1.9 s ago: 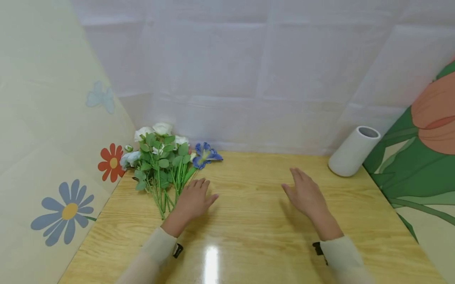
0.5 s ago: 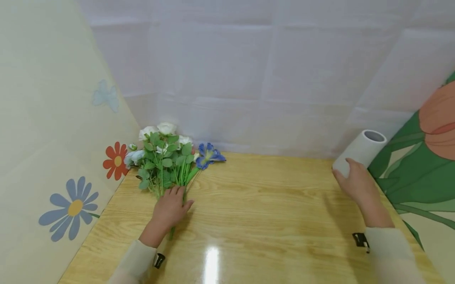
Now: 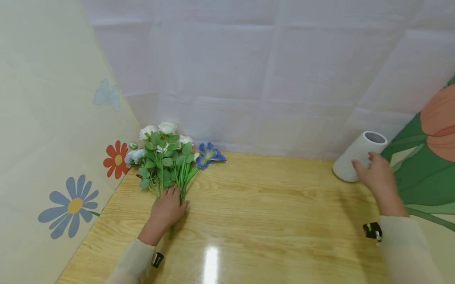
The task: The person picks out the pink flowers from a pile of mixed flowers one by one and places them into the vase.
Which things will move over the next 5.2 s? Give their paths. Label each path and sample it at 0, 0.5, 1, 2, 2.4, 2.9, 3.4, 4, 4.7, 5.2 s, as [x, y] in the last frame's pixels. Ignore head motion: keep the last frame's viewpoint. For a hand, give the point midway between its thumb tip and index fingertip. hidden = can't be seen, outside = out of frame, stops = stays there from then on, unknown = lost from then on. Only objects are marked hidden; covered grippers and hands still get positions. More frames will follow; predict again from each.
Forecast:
white ceramic vase: [359, 156] [359, 157] [358, 157] [357, 158] [357, 158] [354, 159] [351, 162] [348, 166] [338, 169] [336, 171]
white rose with leafy stem: [176, 160] [176, 160] [176, 160] [176, 160] [177, 159] [177, 160] [178, 161] [187, 164] [210, 167] [220, 170]
left hand: [193, 195] [190, 194] [190, 193] [189, 191] [187, 190] [188, 190] [190, 191] [199, 192] [217, 197] [227, 198]
right hand: [374, 155] [391, 149] [390, 150] [384, 145] [382, 144] [377, 143] unknown

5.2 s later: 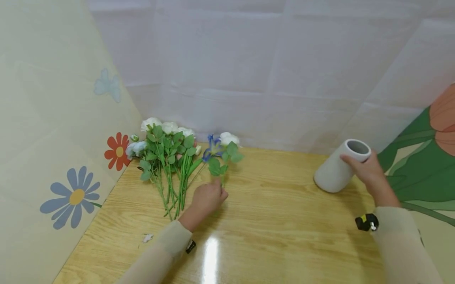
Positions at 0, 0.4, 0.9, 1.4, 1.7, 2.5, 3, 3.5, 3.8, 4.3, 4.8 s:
white ceramic vase: [341, 166] [338, 168] [331, 171] [327, 173] [327, 174] [325, 179] [323, 183] stops
white rose with leafy stem: [178, 155] [178, 155] [178, 155] [178, 155] [178, 155] [178, 155] [180, 155] [181, 155] [181, 155] [187, 153] [199, 151]
left hand: [229, 192] [232, 191] [229, 189] [223, 188] [211, 183] [193, 182] [194, 183] [191, 182] [191, 182] [194, 178] [203, 178]
right hand: [359, 152] [357, 154] [344, 157] [341, 160] [340, 161] [338, 165] [338, 169] [341, 171] stops

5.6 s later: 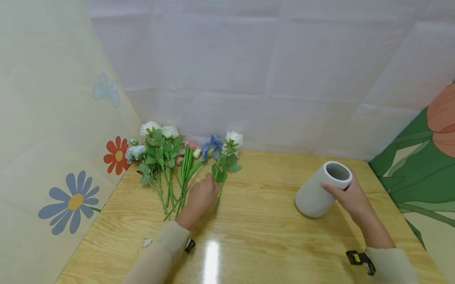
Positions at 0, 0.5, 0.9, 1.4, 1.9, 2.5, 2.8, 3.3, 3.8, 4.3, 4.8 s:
white rose with leafy stem: [224, 163] [232, 169] [234, 171] [238, 172] stops
pale pink tulip: [186, 169] [186, 169] [186, 169] [186, 169] [186, 169] [186, 169] [187, 165] [184, 165] [186, 159] [193, 149] [203, 148]
left hand: [222, 184] [229, 190] [234, 191] [236, 194] [208, 182] [196, 184] [194, 183] [192, 182] [190, 174] [203, 175] [213, 177]

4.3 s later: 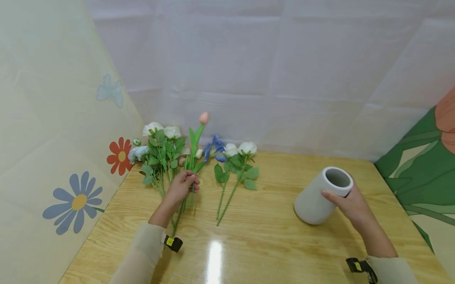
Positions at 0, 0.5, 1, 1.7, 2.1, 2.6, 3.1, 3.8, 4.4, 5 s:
pale pink tulip: [195, 150] [204, 148] [216, 146] [233, 140] [246, 137] [262, 131] [270, 127] [288, 117] [309, 109] [323, 110]
left hand: [204, 176] [214, 178] [227, 178] [244, 172] [256, 169] [272, 165] [285, 161] [303, 151] [326, 144] [341, 144]

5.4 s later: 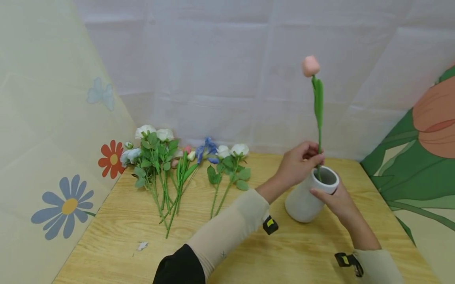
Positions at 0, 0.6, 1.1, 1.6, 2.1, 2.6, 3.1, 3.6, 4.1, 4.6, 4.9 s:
pale pink tulip: [319, 121] [333, 131] [320, 150] [317, 161] stops
left hand: [333, 155] [337, 169] [334, 175] [328, 176] [325, 178] [305, 175] [281, 173] [258, 174] [244, 177] [227, 179] [217, 181]

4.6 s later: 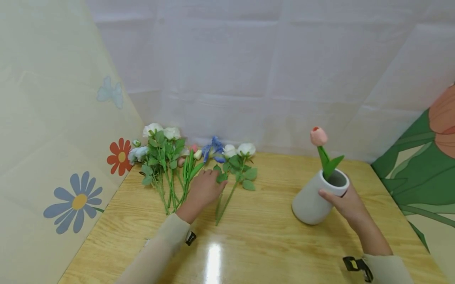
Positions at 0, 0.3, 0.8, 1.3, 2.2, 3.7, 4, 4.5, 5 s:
deep pink tulip: [188, 172] [188, 172] [188, 172] [188, 172] [187, 171] [188, 162] [189, 159] [194, 158] [199, 153]
left hand: [233, 179] [222, 180] [204, 182] [197, 189] [196, 190] [191, 181] [193, 178] [199, 177] [206, 173]

